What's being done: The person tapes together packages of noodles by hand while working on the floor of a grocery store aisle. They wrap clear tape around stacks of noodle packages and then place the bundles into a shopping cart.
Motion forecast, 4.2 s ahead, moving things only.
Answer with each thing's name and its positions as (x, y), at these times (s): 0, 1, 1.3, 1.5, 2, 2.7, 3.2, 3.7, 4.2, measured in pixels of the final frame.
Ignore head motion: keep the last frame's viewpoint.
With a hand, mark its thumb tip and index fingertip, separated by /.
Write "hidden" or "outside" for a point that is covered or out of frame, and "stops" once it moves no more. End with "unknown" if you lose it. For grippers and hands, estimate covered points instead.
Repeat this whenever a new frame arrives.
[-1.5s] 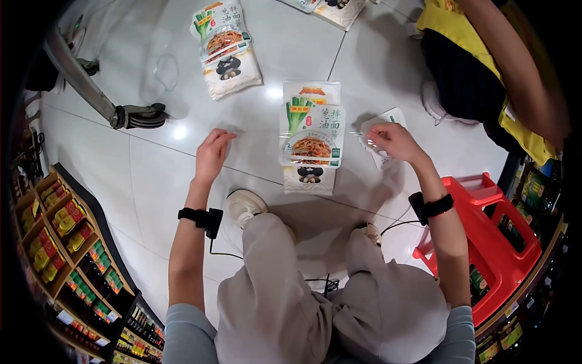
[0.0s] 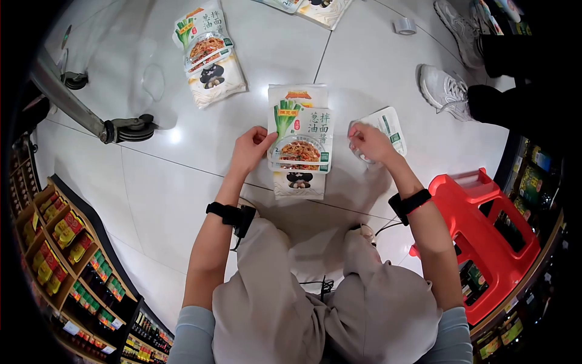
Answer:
white noodle package with scallion sauce pouch: (299, 141) (301, 147) (301, 153) (298, 152) (287, 140) stops
roll of clear tape: (362, 151) (344, 160) (351, 173) (375, 182) (346, 153) (334, 162) (332, 155) (335, 154) (340, 146)
left hand: (271, 133)/(268, 136) (280, 137)/(281, 134) (287, 144)/(287, 136) (280, 148)/(281, 136) (276, 139)/(270, 128) (269, 144)/(255, 122) (257, 140)/(242, 138) (249, 146)/(240, 139) (251, 154)/(246, 150)
right hand: (357, 138)/(352, 137) (332, 138)/(325, 137) (344, 150)/(335, 149) (369, 159)/(361, 160) (343, 141)/(336, 142) (329, 147)/(317, 143) (329, 152)/(329, 148) (331, 147)/(328, 146) (337, 139)/(334, 139)

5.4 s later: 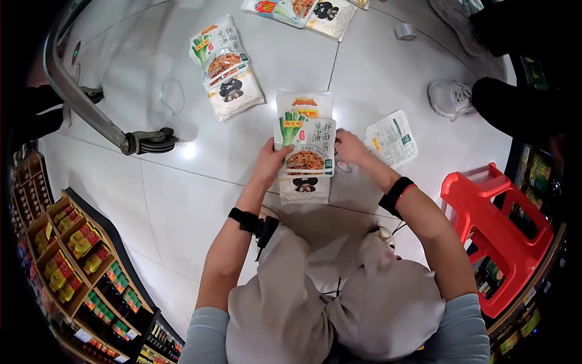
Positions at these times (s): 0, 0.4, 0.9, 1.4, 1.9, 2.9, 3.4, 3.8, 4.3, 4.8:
white noodle package with scallion sauce pouch: (306, 147) (308, 159) (308, 163) (327, 146) (339, 155) (366, 173) (328, 129) (307, 161) (298, 161) (296, 168)
roll of clear tape: (346, 165) (356, 170) (367, 178) hidden hidden hidden (352, 185) (363, 189) (350, 195) (329, 204)
left hand: (291, 144)/(288, 137) (295, 151)/(295, 145) (285, 172)/(291, 148) (312, 161)/(305, 135) (317, 170)/(298, 123) (330, 171)/(327, 137) (316, 164)/(285, 125) (296, 156)/(293, 143) (280, 160)/(289, 145) (275, 159)/(304, 147)
right hand: (336, 140)/(333, 140) (347, 148)/(340, 146) (357, 154)/(348, 158) (345, 144)/(333, 141) (349, 169)/(337, 157) (348, 154)/(342, 130) (333, 153)/(333, 150) (335, 166)/(345, 167) (340, 177)/(338, 172) (319, 196)/(319, 187)

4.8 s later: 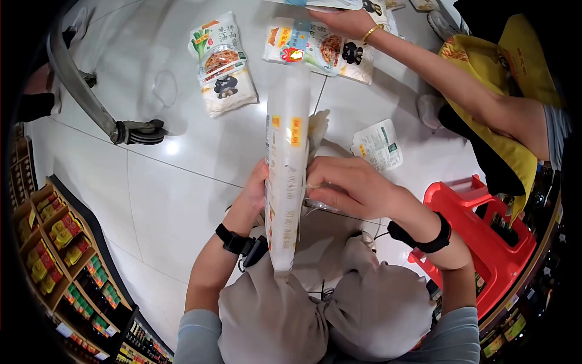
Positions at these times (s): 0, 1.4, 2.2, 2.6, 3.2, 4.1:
white noodle package with scallion sauce pouch: (287, 168) (277, 161) (280, 158) (281, 156) (282, 156) (203, 199)
roll of clear tape: (322, 203) hidden (326, 163) (324, 163) (325, 166) (410, 216)
left hand: (268, 158)/(296, 148) (269, 173)/(263, 158) (261, 156)/(260, 151) (264, 161)/(261, 155) (271, 175)/(265, 150) (168, 180)/(209, 170)
right hand: (313, 194)/(313, 186) (257, 161)/(272, 150) (302, 148)/(308, 143) (303, 147)/(305, 146) (302, 147)/(303, 148) (391, 221)/(379, 215)

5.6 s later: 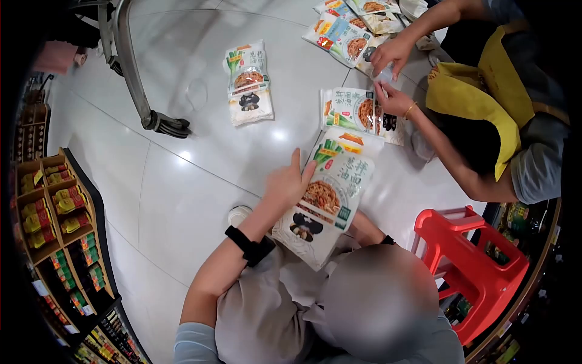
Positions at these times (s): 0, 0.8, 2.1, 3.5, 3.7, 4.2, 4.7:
white noodle package with scallion sauce pouch: (327, 194) (333, 164) (284, 173) (296, 194) (297, 190) (279, 184) (273, 185)
roll of clear tape: hidden hidden (304, 198) (318, 203) (318, 205) (329, 202) (351, 194)
left hand: (315, 161)/(296, 150) (310, 160)/(329, 147) (288, 185)/(276, 168) (268, 185)/(297, 182) (278, 189)/(273, 170) (274, 177)/(270, 165) (261, 180)/(260, 169)
right hand: (306, 174)/(300, 174) (318, 186)/(312, 188) (300, 172)/(295, 177) (296, 196)/(287, 180) (300, 192)/(296, 167) (306, 189)/(310, 170) (336, 184)/(333, 187)

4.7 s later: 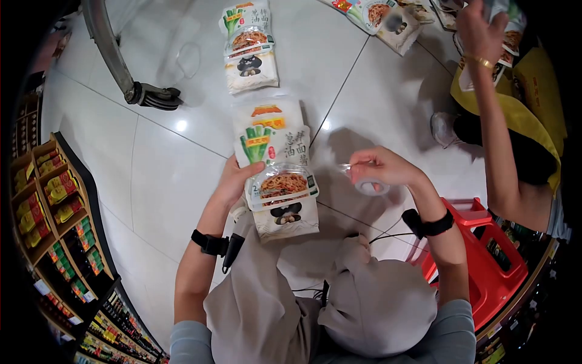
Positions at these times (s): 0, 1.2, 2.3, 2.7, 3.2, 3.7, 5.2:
white noodle package with scallion sauce pouch: (276, 167) (278, 170) (269, 164) (282, 168) (277, 161) (281, 156) (290, 154)
roll of clear tape: (371, 185) (309, 177) (347, 178) (326, 186) (324, 181) hidden hidden
left hand: (263, 161)/(261, 146) (256, 132)/(286, 135) (255, 155)/(254, 150) (264, 161)/(268, 150) (259, 151)/(265, 147) (261, 152)/(272, 154) (283, 153)/(288, 150)
right hand: (354, 171)/(349, 174) (286, 157)/(286, 123) (332, 163)/(329, 166) (306, 165)/(295, 159) (300, 154)/(285, 146) (285, 155)/(286, 149) (297, 162)/(301, 166)

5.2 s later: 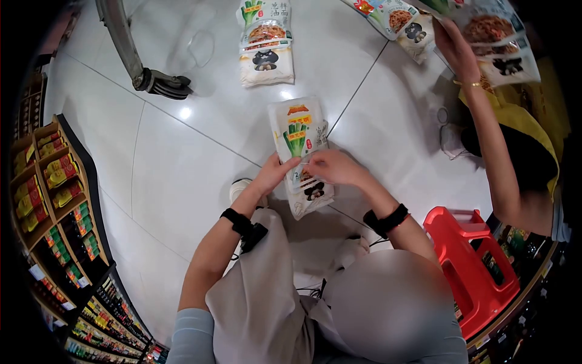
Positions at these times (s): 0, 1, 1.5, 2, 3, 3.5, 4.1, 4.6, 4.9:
white noodle package with scallion sauce pouch: (302, 155) (313, 176) (374, 181) (286, 120) (307, 151) (291, 147) (288, 162) (347, 148) (356, 148)
left hand: (296, 153)/(300, 150) (277, 187)/(286, 150) (338, 204)/(353, 169) (282, 121)/(281, 115) (278, 149)/(288, 134) (259, 147)/(269, 132) (248, 171)/(259, 136) (305, 148)/(329, 128) (303, 150)/(326, 119)
right hand: (310, 163)/(313, 167) (302, 153)/(296, 151) (265, 140)/(262, 134) (388, 172)/(363, 167) (352, 158)/(338, 149) (402, 156)/(400, 128) (360, 158)/(351, 160) (378, 163)/(361, 150) (387, 175)/(368, 159)

